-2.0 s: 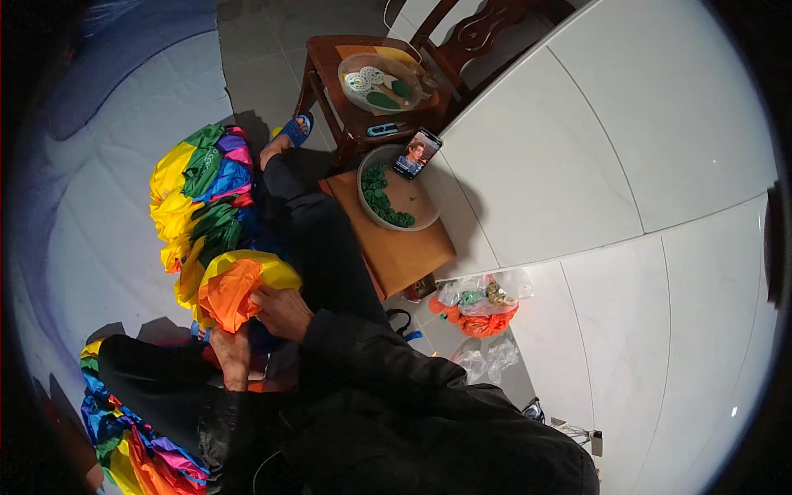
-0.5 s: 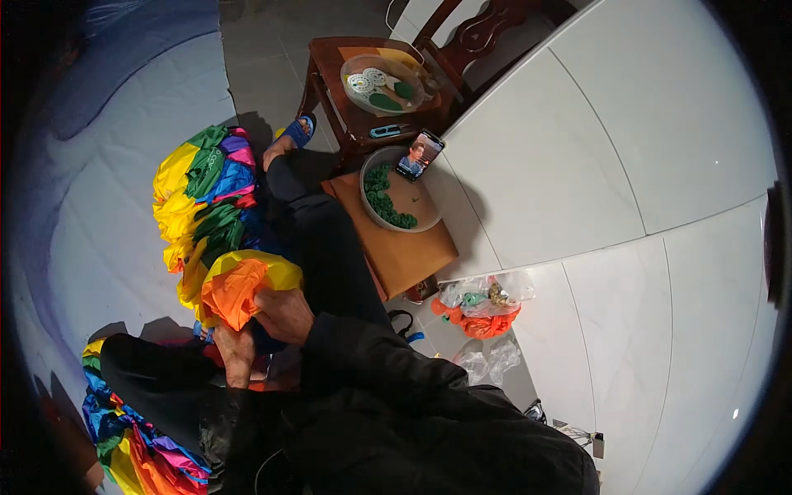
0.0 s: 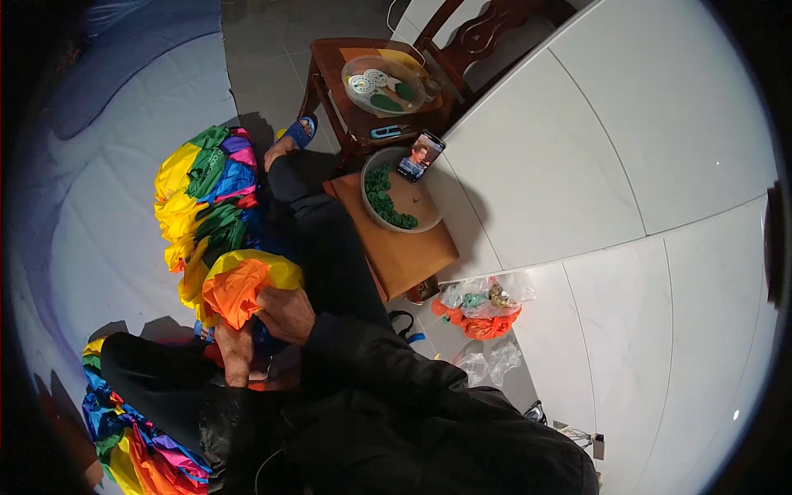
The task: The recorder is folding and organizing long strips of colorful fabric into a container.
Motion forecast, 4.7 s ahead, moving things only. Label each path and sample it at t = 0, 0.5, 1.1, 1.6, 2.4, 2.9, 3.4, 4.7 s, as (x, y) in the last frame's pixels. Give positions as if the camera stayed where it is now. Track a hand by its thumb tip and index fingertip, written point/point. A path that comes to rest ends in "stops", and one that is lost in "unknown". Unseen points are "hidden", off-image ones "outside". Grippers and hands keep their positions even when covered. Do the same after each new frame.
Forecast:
rainbow umbrella: (243, 286) (241, 285) (241, 285) (266, 288) (257, 333) stops
left hand: (251, 314)/(241, 300) (244, 311)/(230, 295) (250, 314)/(236, 304) (263, 338)/(256, 329) (235, 327)/(231, 312) (246, 326)/(237, 311) (251, 332)/(245, 316) (247, 332)/(238, 318)
right hand: (261, 312)/(262, 302) (260, 314)/(262, 307) (258, 306)/(258, 296) (249, 335)/(239, 324) (252, 330)/(257, 332) (260, 333)/(260, 330) (258, 319)/(256, 311) (257, 323)/(254, 315)

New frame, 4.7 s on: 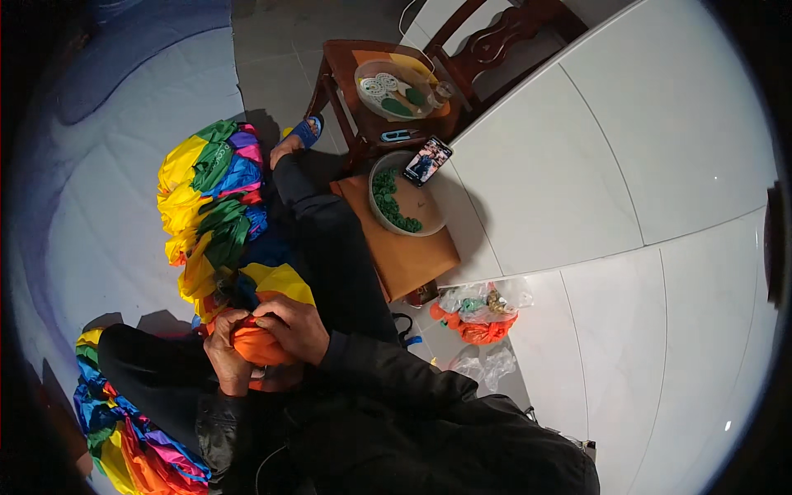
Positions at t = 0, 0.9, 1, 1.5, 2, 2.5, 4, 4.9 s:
rainbow umbrella: (260, 332) (258, 332) (258, 332) (258, 330) (257, 334) (256, 333) (277, 310) (278, 309)
round green fabric patch: (416, 97) (416, 97) (416, 97) (416, 97) (416, 97) (416, 97) (411, 99) (311, 182)
left hand: (250, 328)/(242, 314) (251, 328)/(244, 317) (252, 328)/(244, 316) (252, 327)/(244, 312) (254, 330)/(244, 312) (254, 331)/(247, 307) (268, 333)/(258, 315) (274, 336)/(267, 314)
right hand: (262, 320)/(259, 311) (261, 320)/(259, 313) (261, 319)/(259, 313) (263, 318)/(262, 311) (258, 323)/(262, 319) (260, 323)/(264, 323) (409, 105)/(410, 95) (323, 176)/(319, 177)

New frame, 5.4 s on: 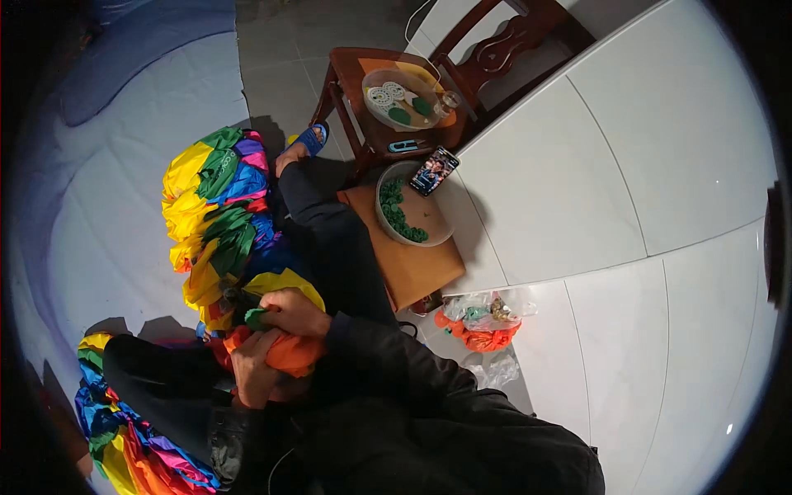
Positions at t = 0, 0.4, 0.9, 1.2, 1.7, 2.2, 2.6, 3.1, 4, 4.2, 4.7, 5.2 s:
rainbow umbrella: (282, 343) (277, 345) (269, 352) (271, 353) (275, 354) (277, 354) (277, 355) (276, 353) stops
round green fabric patch: (257, 318) (253, 323) (245, 329) (245, 332) (257, 333) (266, 335) (267, 335) (264, 332) stops
left hand: (280, 351)/(277, 330) (262, 347)/(260, 331) (256, 352)/(255, 337) (264, 353)/(257, 337) (260, 349)/(256, 339) (265, 349)/(257, 330) (264, 352)/(260, 336) (263, 352)/(261, 345) (262, 348)/(250, 338) stops
right hand: (263, 314)/(265, 312) (281, 317)/(281, 315) (274, 320)/(271, 313) (274, 324)/(272, 316) (272, 331)/(267, 326) (271, 334)/(268, 331) (272, 334)/(272, 333) (269, 332)/(272, 331) (267, 330)/(268, 329) (267, 330)/(268, 329) (266, 330)/(263, 327) (267, 329)/(263, 325)

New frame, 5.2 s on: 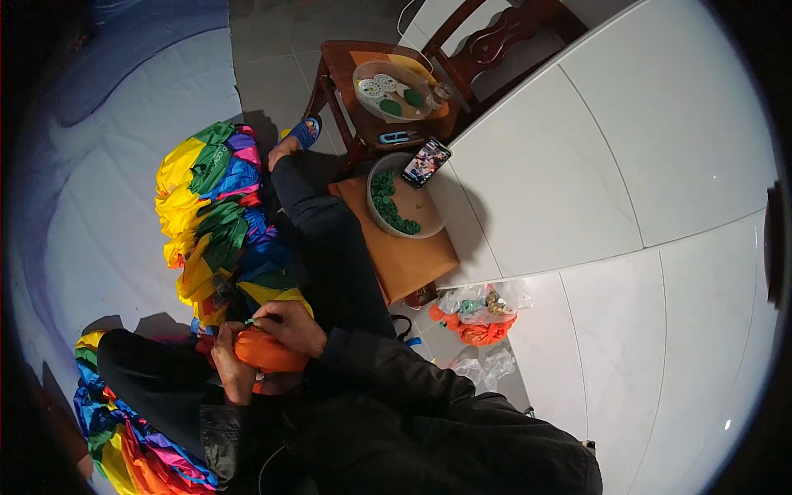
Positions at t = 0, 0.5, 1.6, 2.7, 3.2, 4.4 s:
rainbow umbrella: (265, 343) (264, 343) (259, 343) (264, 346) (252, 364) (260, 397)
round green fabric patch: (249, 322) (248, 322) (244, 321) (251, 328) (238, 348) (281, 455)
left hand: (252, 339)/(243, 329) (253, 341)/(244, 331) (247, 335)/(239, 328) (257, 340)/(246, 325) (242, 368)/(222, 348) (275, 478)/(268, 458)
right hand: (259, 323)/(255, 319) (257, 321)/(255, 319) (255, 322)/(254, 320) (258, 321)/(262, 319) (266, 341)/(270, 338) (261, 326)/(269, 324)

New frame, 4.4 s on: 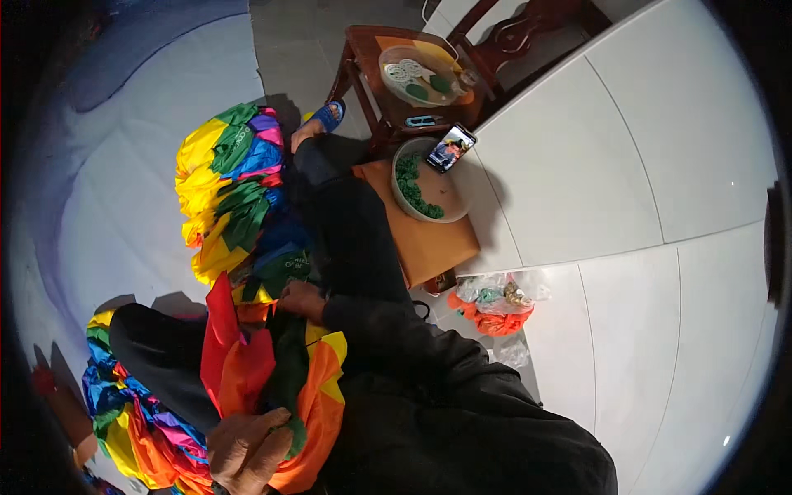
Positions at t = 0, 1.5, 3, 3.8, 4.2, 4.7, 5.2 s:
rainbow umbrella: (275, 377) (281, 359) (283, 335) (275, 349) (276, 346) (279, 346) (271, 346)
round green fabric patch: (295, 436) (343, 422) hidden hidden hidden hidden hidden
left hand: (286, 459)/(281, 439) (339, 426)/(340, 418) (296, 404)/(301, 390) (281, 400)/(291, 383) (282, 396)/(289, 382) (284, 406)/(291, 391) (279, 405)/(282, 392)
right hand: (278, 306)/(286, 304) (254, 271)/(258, 270) (315, 233)/(309, 232) (295, 249)/(292, 251) (297, 248)/(296, 253) (296, 245)/(291, 245) (296, 250)/(294, 254)

